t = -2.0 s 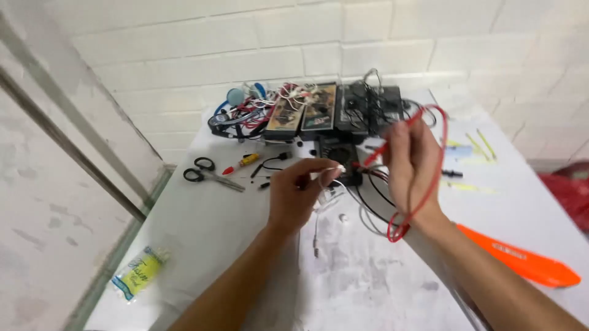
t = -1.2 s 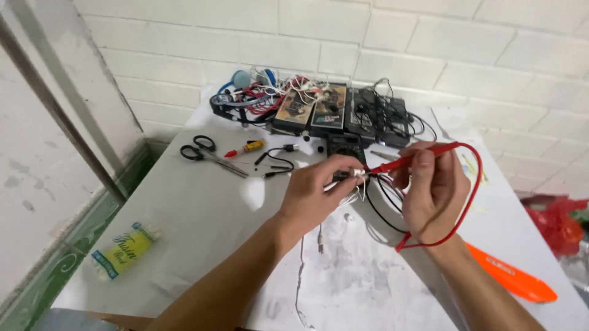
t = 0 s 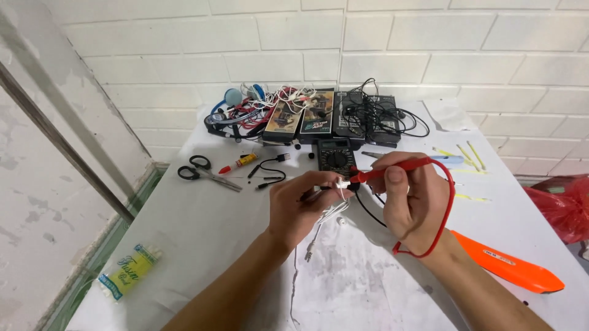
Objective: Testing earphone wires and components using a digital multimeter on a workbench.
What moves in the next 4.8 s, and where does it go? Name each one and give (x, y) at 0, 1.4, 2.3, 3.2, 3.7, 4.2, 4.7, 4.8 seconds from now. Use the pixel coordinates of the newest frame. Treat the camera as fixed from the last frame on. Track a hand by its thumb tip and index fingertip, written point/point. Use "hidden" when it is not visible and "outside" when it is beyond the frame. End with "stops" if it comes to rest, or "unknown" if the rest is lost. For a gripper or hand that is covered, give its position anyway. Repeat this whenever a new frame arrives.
white wired earphones: (333, 208) (341, 202) (345, 198) (341, 209) (342, 213) (342, 214) (340, 218) (331, 218)
red multimeter probe with lead: (391, 170) (380, 174) (412, 166) (411, 173) (410, 177) (417, 181) (417, 174) (413, 176)
left hand: (344, 185)/(339, 176) (344, 189)/(345, 184) (350, 193)/(343, 186) (349, 194)/(340, 181) (352, 196)/(341, 186) (349, 195)/(340, 187) (339, 175)/(341, 169) (330, 169)/(340, 164)
right hand: (401, 170)/(378, 164) (366, 172)/(372, 174) (419, 160)/(401, 165) (423, 166)/(401, 167) (417, 174)/(398, 172) (425, 178)/(406, 173) (415, 170)/(404, 166) (408, 172)/(400, 168)

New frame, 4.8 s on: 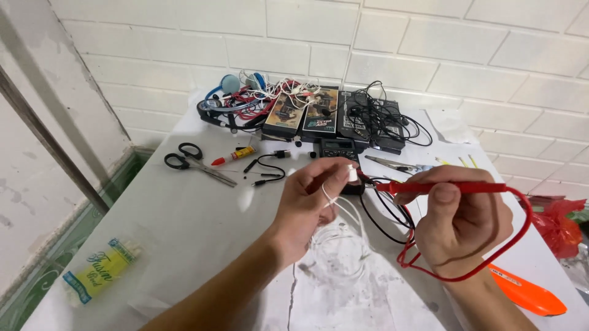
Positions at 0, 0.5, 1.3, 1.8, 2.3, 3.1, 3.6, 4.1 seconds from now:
white wired earphones: (341, 225) (327, 231) (336, 213) (353, 218) (342, 225) (325, 194) (314, 186) (315, 186)
red multimeter probe with lead: (440, 188) (405, 193) (408, 150) (380, 171) (400, 166) (438, 281) (419, 277) (419, 277)
left hand: (346, 172)/(353, 167) (336, 167)/(342, 163) (321, 151)/(337, 147) (367, 196)/(364, 163) (348, 193)/(362, 175) (321, 172)/(323, 155) (306, 151)/(294, 161) (297, 140)/(304, 148)
right hand: (447, 184)/(431, 178) (410, 188)/(398, 182) (396, 152)/(391, 145) (368, 171)/(359, 166) (370, 188)/(377, 167) outside/(421, 272) (462, 220)/(456, 205) (403, 182)/(407, 181)

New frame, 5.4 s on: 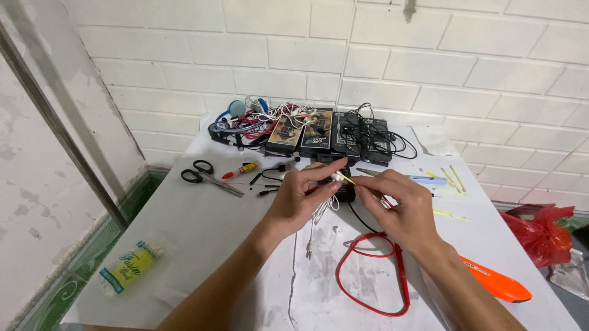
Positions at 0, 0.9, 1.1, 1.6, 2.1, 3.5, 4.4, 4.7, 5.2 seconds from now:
white wired earphones: (325, 202) (329, 220) (333, 213) (327, 206) (327, 206) (327, 207) (325, 206) (331, 207) (329, 216)
yellow cotton swab: (349, 180) (409, 163) (407, 160) (355, 178) (350, 181) (353, 178) (343, 186) (348, 175) (349, 176)
left hand: (339, 182)/(345, 157) (357, 195)/(356, 197) (348, 187)/(355, 186) (335, 179)/(340, 175) (336, 176)/(341, 175) (337, 181)/(339, 179) (326, 172)/(336, 175) (343, 181)/(349, 183) (339, 178)/(345, 177)
right hand: (358, 187)/(353, 180) (359, 182)/(393, 183) (359, 178)/(389, 179) (358, 184)/(351, 178) (351, 186)/(352, 185) (359, 183)/(357, 178) (352, 191)/(349, 187) (358, 183)/(353, 178) (358, 184)/(353, 178)

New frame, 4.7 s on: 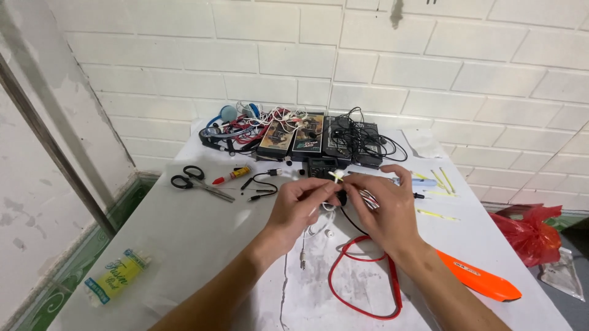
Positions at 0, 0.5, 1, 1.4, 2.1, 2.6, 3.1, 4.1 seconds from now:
white wired earphones: (322, 211) (321, 221) (320, 221) (320, 221) (317, 225) stops
left hand: (333, 185)/(340, 186) (330, 182)/(336, 181) stops

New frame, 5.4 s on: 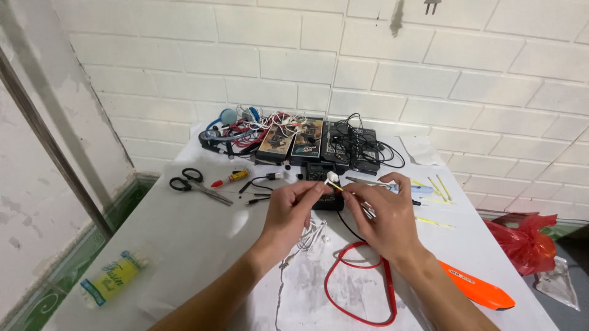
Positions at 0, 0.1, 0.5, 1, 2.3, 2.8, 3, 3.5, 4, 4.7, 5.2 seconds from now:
yellow cotton swab: (337, 187) (336, 186) (334, 191) (334, 190) (342, 185) (343, 185) (340, 184) (340, 188) (338, 190) (348, 181) (349, 187)
left hand: (321, 186)/(329, 189) (321, 187)/(331, 191) (326, 190)/(331, 191) (326, 190)/(333, 187) (323, 191)/(332, 193) (327, 195)/(333, 195) (330, 197)/(334, 198) (326, 192)/(331, 191) (330, 196)/(333, 194) (327, 195)/(331, 191) (330, 199)/(334, 194)
right hand: (347, 194)/(344, 189) (347, 193)/(344, 189) (342, 199)/(339, 194) (342, 198)/(337, 193) (354, 191)/(351, 191) (351, 194)/(347, 187) (351, 193)/(346, 187) (347, 196)/(345, 190) (348, 194)/(343, 191) (363, 185)/(355, 180) (362, 188)/(348, 184)

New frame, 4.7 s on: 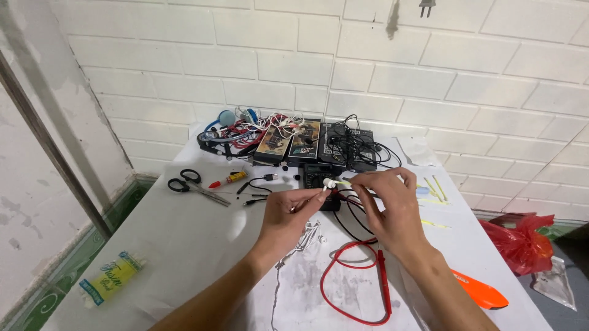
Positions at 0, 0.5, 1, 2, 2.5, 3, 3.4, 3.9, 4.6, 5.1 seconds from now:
yellow cotton swab: (343, 182) (344, 187) (342, 188) (337, 195) (337, 192) (343, 187) (369, 177) (360, 184) (359, 187) (361, 182)
left hand: (323, 196)/(327, 192) (326, 199)/(330, 194) (324, 196)/(328, 193) (328, 194)/(332, 193) (322, 195)/(330, 199) (320, 194)/(329, 200) (320, 196)/(329, 199) (329, 209)/(337, 214) (325, 201)/(334, 215) (327, 201)/(334, 204)
right hand: (358, 185)/(350, 181) (357, 189)/(343, 185) (350, 191)/(346, 186) (341, 198)/(342, 195) (344, 197)/(342, 193) (351, 191)/(347, 187) (373, 173)/(364, 172) (361, 179)/(360, 181) (363, 186)/(360, 188) (361, 183)/(364, 178)

